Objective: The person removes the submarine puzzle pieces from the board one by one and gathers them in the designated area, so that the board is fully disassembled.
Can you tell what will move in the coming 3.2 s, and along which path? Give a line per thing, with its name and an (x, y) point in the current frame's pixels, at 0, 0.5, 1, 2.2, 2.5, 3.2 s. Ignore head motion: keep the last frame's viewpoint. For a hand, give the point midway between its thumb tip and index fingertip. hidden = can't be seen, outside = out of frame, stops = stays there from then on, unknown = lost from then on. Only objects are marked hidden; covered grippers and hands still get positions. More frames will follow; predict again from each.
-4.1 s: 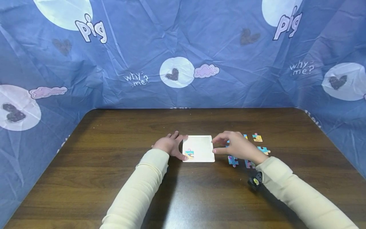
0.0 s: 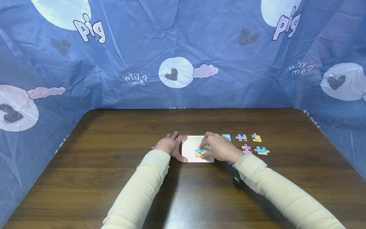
orange and blue corner puzzle piece: (199, 153) (204, 150) (213, 149) (248, 151) (257, 153) (264, 162)
right hand: (198, 152) (202, 149) (211, 148) (245, 151) (252, 152) (259, 161)

